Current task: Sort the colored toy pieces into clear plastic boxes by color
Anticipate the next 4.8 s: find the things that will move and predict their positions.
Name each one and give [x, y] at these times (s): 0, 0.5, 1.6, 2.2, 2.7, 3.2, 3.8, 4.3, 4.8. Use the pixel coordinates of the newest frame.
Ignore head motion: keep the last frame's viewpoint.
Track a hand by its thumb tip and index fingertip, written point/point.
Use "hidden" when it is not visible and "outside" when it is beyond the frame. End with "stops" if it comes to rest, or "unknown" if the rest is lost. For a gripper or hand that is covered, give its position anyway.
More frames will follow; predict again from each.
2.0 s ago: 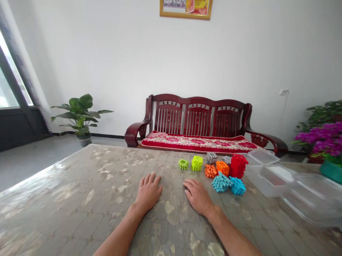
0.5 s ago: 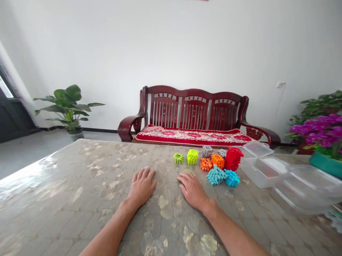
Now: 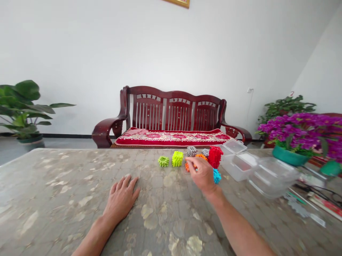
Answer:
small clear plastic box: [275, 171] [275, 171] [142, 195] [146, 191] [144, 189] [143, 189] [142, 189] [144, 188] [141, 190]
clear plastic lid: [276, 166] [276, 166] [145, 189] [146, 186] [143, 184] [143, 184] [142, 184] [144, 183] [141, 186]
left hand: [135, 188]/[136, 178] [135, 188]/[136, 179] [128, 175]/[129, 167] [137, 177]/[137, 169] [150, 190]/[140, 166] [146, 188]/[142, 167] [143, 183]/[137, 167] [148, 185]/[137, 166] unknown
right hand: [190, 161]/[185, 159] [250, 158]/[257, 156] [147, 207]/[142, 203] [147, 203]/[146, 208] [152, 193]/[150, 201] [154, 190]/[153, 199] [158, 188]/[156, 194] [156, 189]/[154, 193] [153, 194]/[150, 198]

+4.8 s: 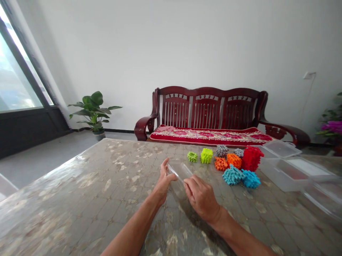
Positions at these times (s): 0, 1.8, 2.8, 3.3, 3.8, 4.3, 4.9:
small clear plastic box: [178, 176] [177, 174] [179, 174] [180, 175] [181, 175] [183, 172] [181, 170]
clear plastic lid: [181, 172] [199, 171] [215, 193] [229, 203] [263, 203] [280, 203] [280, 203]
right hand: [187, 182]/[184, 186] [206, 178]/[203, 180] [238, 213]/[229, 212] [247, 221]/[248, 224] [244, 212]/[239, 205] [247, 201]/[245, 202] [222, 182]/[217, 181]

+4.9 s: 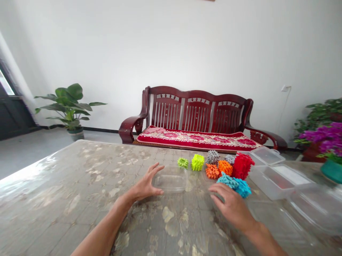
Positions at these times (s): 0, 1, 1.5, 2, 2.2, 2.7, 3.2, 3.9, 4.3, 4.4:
green hollow square piece: [183, 161] [180, 161] [168, 162] [176, 154] [179, 158] [179, 159] [165, 170] [162, 182] stops
left hand: [165, 193]/[164, 167] [159, 192]/[160, 166] [163, 193]/[158, 160] stops
right hand: [214, 194]/[209, 193] [184, 170]/[176, 156] [173, 170]/[162, 153] [178, 163]/[172, 150] [181, 164]/[175, 154] [182, 166]/[175, 153] [171, 175]/[160, 162] [181, 165]/[178, 153] [181, 164]/[178, 152] [180, 163]/[177, 148]

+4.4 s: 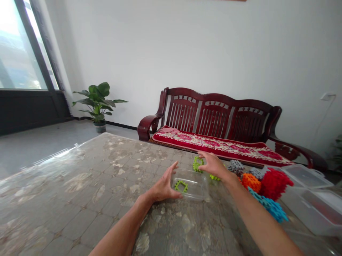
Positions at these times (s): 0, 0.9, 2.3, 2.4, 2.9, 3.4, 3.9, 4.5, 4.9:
green hollow square piece: [199, 164] [195, 188] [195, 188] [195, 188] [195, 188] [195, 188] [195, 188] hidden hidden
green solid square piece: hidden [198, 166] [182, 186] stops
green solid square piece: hidden hidden [198, 167] [198, 167] [197, 166] [197, 167] [196, 174] [198, 190] [198, 190]
right hand: [200, 168]/[197, 152] [199, 172]/[194, 158] [200, 171]/[195, 159] [199, 172]/[194, 159] [200, 171]/[195, 158] [200, 174]/[193, 161] [198, 183]/[189, 166] [201, 173]/[195, 163] [200, 169]/[196, 158]

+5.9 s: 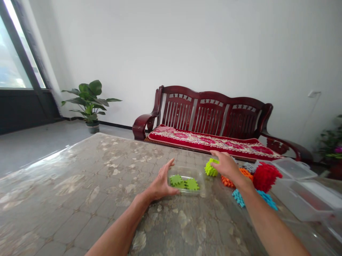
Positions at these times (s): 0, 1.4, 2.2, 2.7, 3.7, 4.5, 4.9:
lime hollow square piece: [213, 162] [185, 179] [185, 179] [185, 179] [185, 179] hidden hidden
lime solid square piece: hidden hidden [213, 163] [197, 178] [194, 183] stops
lime solid square piece: hidden hidden hidden hidden [212, 164] [180, 178] [176, 182]
right hand: [212, 162]/[209, 152] [196, 180]/[187, 169] [215, 168]/[210, 155] [201, 187]/[189, 169] [215, 168]/[210, 157] [181, 187]/[171, 170] [196, 164]/[191, 156]

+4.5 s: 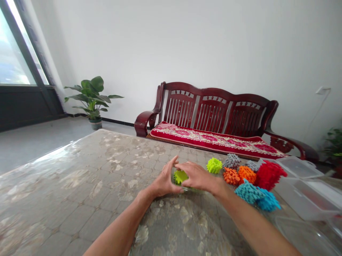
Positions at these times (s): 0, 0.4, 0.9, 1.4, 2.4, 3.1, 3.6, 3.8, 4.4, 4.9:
lime hollow square piece: hidden hidden [215, 161] [211, 159] [187, 176] stops
lime hollow square piece: hidden hidden hidden hidden hidden [214, 162] [205, 167] [196, 178] [195, 181] [195, 181]
right hand: [183, 184]/[173, 167] [199, 161]/[193, 153] [216, 165]/[212, 153] [209, 164]/[204, 151] [195, 175]/[186, 170] [218, 169]/[211, 156] [206, 174]/[197, 158] [202, 187]/[190, 172] [213, 161]/[205, 155] [217, 169]/[210, 156]

